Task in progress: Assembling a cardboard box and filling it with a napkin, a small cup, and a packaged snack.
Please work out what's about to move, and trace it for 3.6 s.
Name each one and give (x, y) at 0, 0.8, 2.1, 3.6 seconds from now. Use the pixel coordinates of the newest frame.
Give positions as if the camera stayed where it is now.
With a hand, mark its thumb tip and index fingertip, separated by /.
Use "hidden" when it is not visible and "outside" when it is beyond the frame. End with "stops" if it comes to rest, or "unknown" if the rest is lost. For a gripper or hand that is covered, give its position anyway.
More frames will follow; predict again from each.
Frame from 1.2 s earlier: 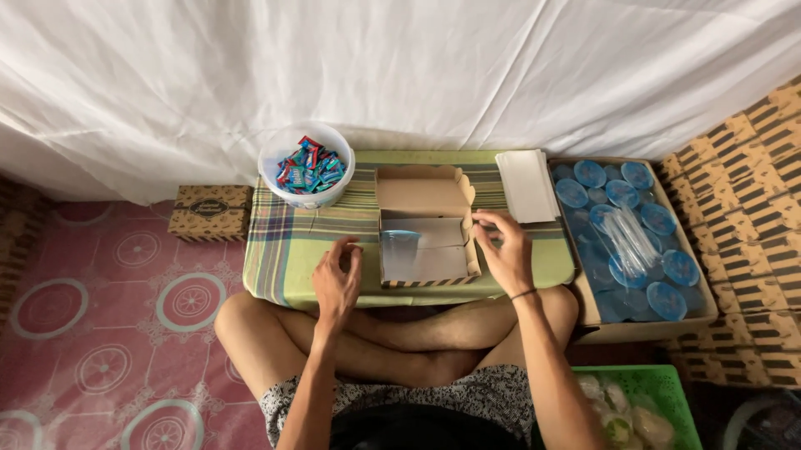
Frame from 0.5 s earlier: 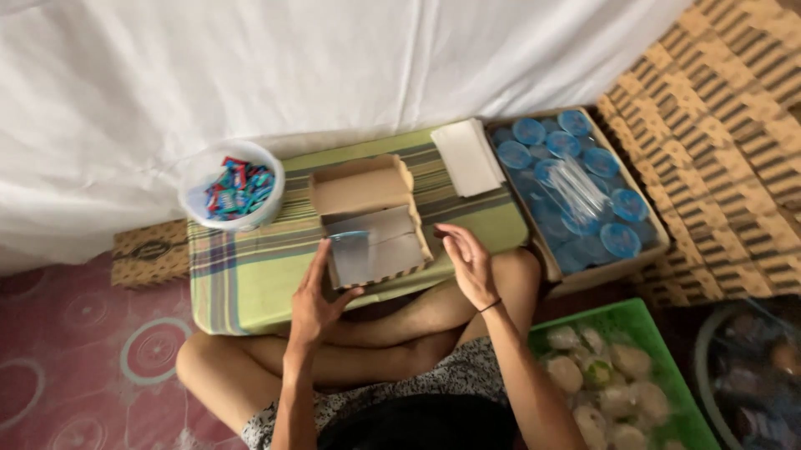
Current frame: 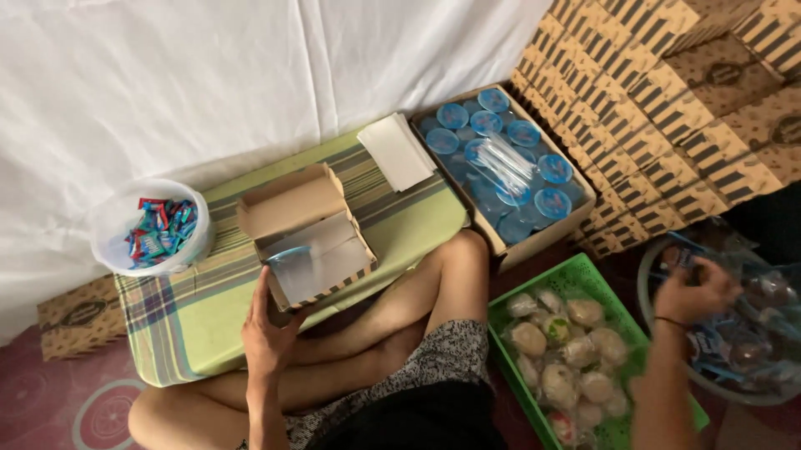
packaged bun in a clear and blue wrapper: hidden (687, 281) (310, 321) (322, 336)
left hand: (310, 313)/(265, 268) (301, 316)/(261, 276) (295, 343)/(271, 314) (319, 377)/(296, 318)
right hand: (687, 276)/(701, 261) (690, 285)/(696, 310) (339, 312)/(335, 301) (358, 315)/(354, 296)

